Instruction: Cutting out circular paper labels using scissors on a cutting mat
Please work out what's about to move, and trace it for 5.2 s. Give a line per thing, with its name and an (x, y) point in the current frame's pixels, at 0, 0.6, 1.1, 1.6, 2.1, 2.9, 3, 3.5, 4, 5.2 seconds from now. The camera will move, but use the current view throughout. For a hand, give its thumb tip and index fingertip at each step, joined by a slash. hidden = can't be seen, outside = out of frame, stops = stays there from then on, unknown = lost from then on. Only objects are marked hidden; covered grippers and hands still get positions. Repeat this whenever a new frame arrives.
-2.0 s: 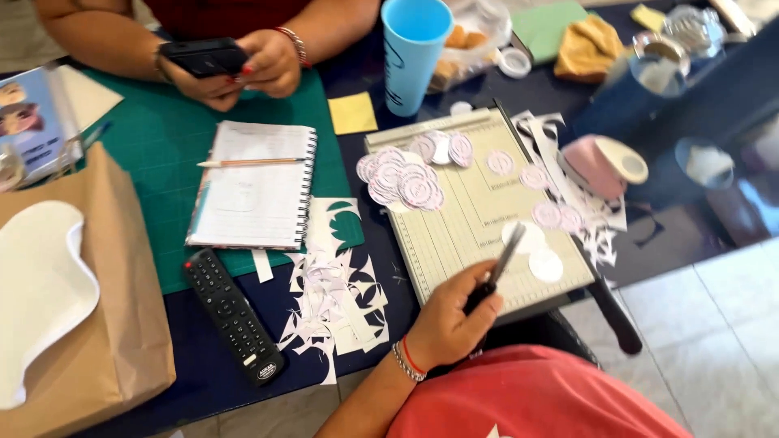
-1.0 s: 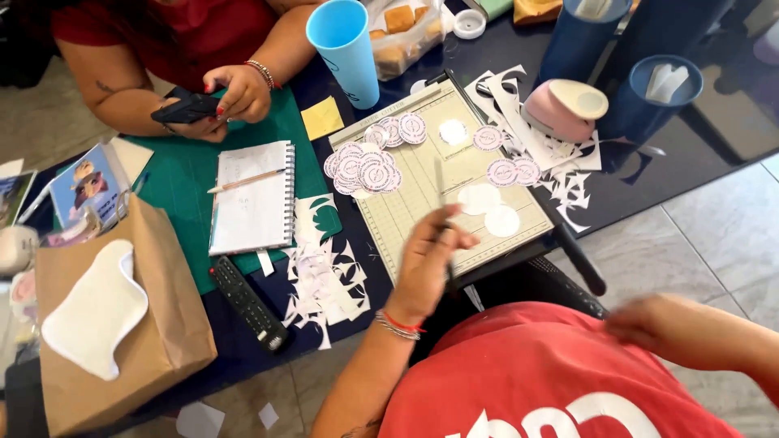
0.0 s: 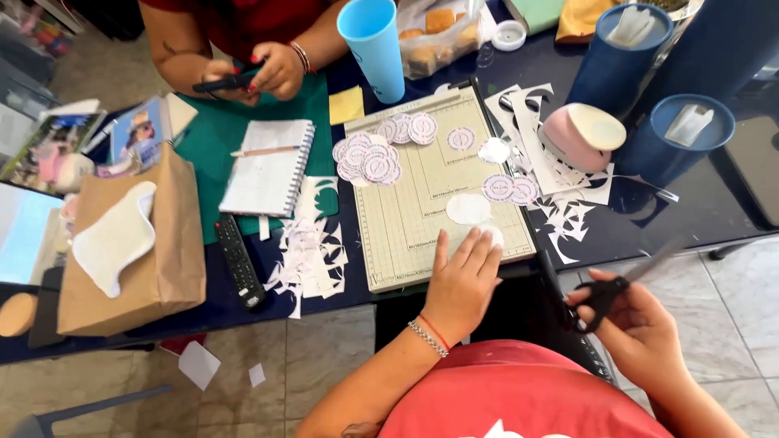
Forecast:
black-handled scissors: (618, 286) (549, 186) (525, 104) (509, 141) (508, 123) (523, 122) (516, 117) (510, 125) stops
round printed paper label: (489, 235) (455, 195) (468, 94) (485, 134) (484, 117) (489, 127) (485, 121) stops
left hand: (495, 273)/(500, 249) (455, 202)/(442, 182) (471, 83)/(467, 71) (492, 124)/(497, 121) (488, 118)/(493, 108) (489, 116)/(489, 111) (486, 113)/(489, 112) stops
right hand: (584, 313)/(590, 277) (603, 202)/(520, 202) (545, 136)/(497, 117) (511, 170)/(497, 155) (510, 161)/(502, 151) (518, 151)/(505, 138) (512, 154)/(502, 138) (506, 165)/(498, 144) stops

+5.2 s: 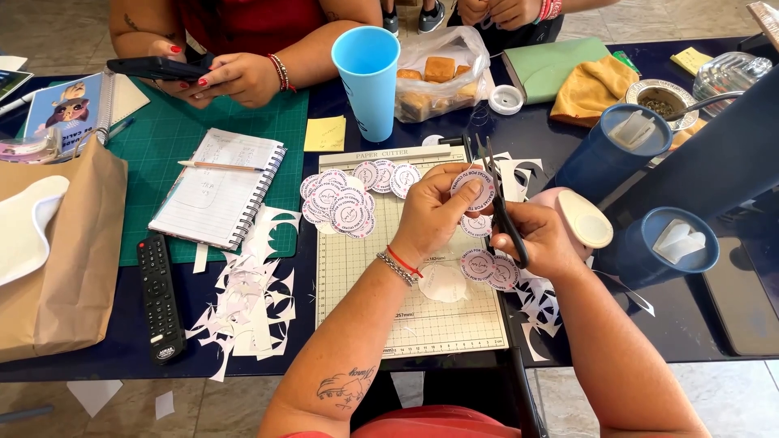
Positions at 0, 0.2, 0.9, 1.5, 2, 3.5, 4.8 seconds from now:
black-handled scissors: (499, 201) (497, 201) (496, 205) (500, 205) (544, 192) (500, 203) (496, 202)
round printed paper label: (472, 190) (472, 191) (469, 191) (465, 191) (500, 204) (473, 192) (469, 190)
left hand: (478, 184)/(483, 182) (477, 186)/(482, 185) (473, 187)/(478, 183) (471, 185)/(476, 184) (489, 197)/(494, 194) (487, 191)/(472, 171) (483, 190)/(471, 168)
right hand: (490, 240)/(486, 213) (489, 241)/(485, 214) (490, 243)/(489, 218) (487, 244)/(487, 212) (498, 219)/(517, 189) (484, 240)/(484, 223) (487, 240)/(487, 216)

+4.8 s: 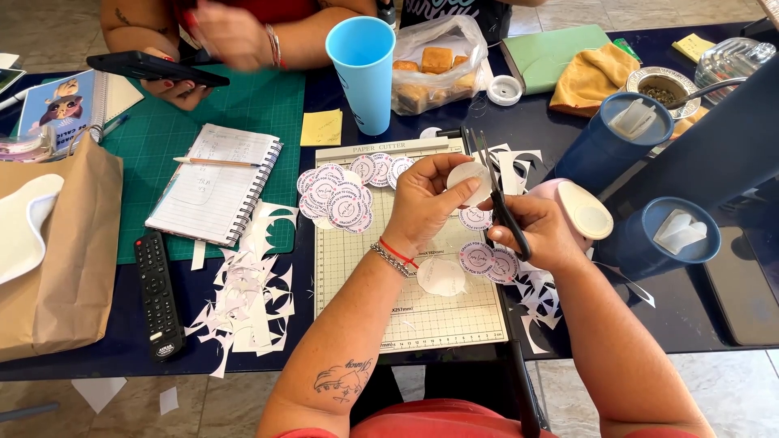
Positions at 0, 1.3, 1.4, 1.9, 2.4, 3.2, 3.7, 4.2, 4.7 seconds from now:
black-handled scissors: (497, 195) (518, 177) (516, 179) (521, 174) (510, 176) (542, 180) (489, 203) stops
round printed paper label: (469, 183) (417, 174) (356, 186) (367, 213) stops
round printed paper label: (437, 276) (437, 276) (437, 276) (437, 276) (433, 273) (491, 209) (461, 198) stops
left hand: (483, 182)/(471, 161) (416, 171)/(416, 155) (374, 172)/(377, 166) (400, 238)/(398, 221) (438, 286)/(434, 253) (482, 214)/(479, 186) (464, 188)/(463, 176) stops
right hand: (488, 233)/(487, 208) (497, 213)/(500, 188) (496, 214)/(500, 188) (496, 204)/(503, 182) (489, 209)/(496, 187) (499, 213)/(512, 184) (482, 247)/(478, 222) stops

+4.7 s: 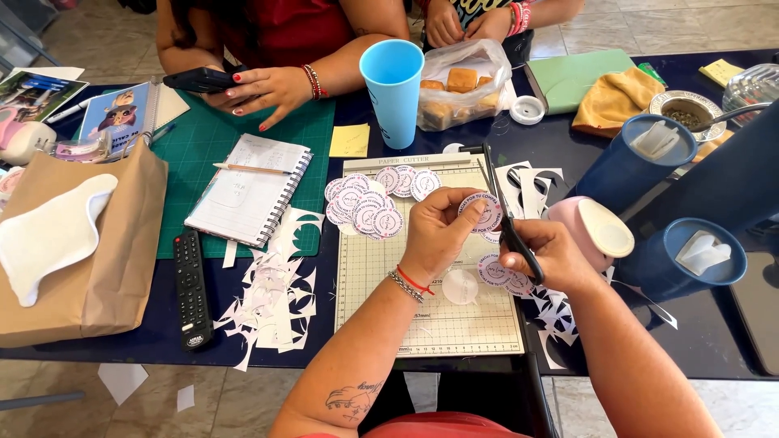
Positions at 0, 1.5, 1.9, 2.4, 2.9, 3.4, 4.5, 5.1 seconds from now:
round printed paper label: (480, 212) (474, 207) (471, 205) (483, 197) (488, 197) (479, 204) stops
right hand: (498, 261)/(496, 242) (500, 260)/(497, 235) (499, 259)/(494, 230) (498, 250)/(494, 216) (497, 248)/(494, 217) (492, 257)/(489, 229) (487, 257)/(492, 245) (488, 258)/(490, 234)

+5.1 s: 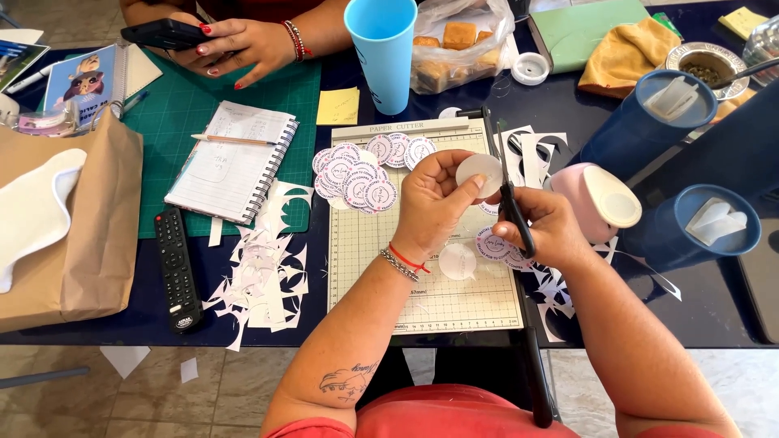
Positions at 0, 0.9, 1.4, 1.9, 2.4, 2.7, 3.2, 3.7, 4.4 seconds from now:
black-handled scissors: (506, 190) (502, 191) (502, 191) (499, 192) (497, 194) (498, 192) (522, 179) (520, 181) (515, 187)
round printed paper label: (480, 175) (473, 172) (470, 171) (465, 171) (460, 169) (462, 168) (481, 166) (493, 163) (474, 175)
left hand: (482, 178)/(473, 157) (475, 175)/(470, 151) (471, 172)/(467, 142) (467, 171)/(462, 140) (462, 167)/(456, 133) (465, 167)/(458, 136) (482, 176)/(488, 176) (488, 183)/(496, 162) (476, 169)/(473, 151)
right hand: (491, 230)/(493, 204) (489, 231)/(493, 208) (487, 231)/(492, 210) (487, 234)/(491, 213) (487, 236)/(493, 214) (487, 234)/(492, 212) (502, 216)/(504, 188) (499, 219)/(502, 191) (501, 228)/(494, 200)

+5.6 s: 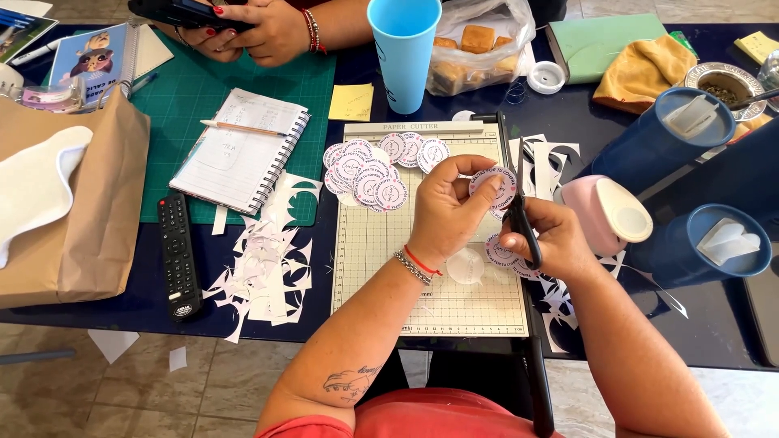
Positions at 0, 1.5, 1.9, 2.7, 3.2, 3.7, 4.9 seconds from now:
black-handled scissors: (517, 201) (511, 201) (509, 203) (543, 184) (562, 169) (560, 168) (526, 182)
round printed paper label: (493, 187) (486, 186) (482, 185) (445, 166) (370, 195) stops
round paper label with a rough edge: (465, 265) (465, 265) (465, 265) (465, 265) (465, 265) (457, 262) (449, 259)
left hand: (497, 181)/(490, 166) (491, 180)/(486, 160) (488, 178)/(484, 156) (442, 154)/(435, 139) (431, 210)/(434, 190) (462, 272)/(457, 246) (456, 283)/(453, 242)
right hand: (499, 240)/(502, 226) (497, 243)/(499, 217) (495, 243)/(499, 219) (517, 211)/(524, 186) (528, 196)/(533, 176) (526, 196)/(532, 176) (501, 219)/(507, 195)

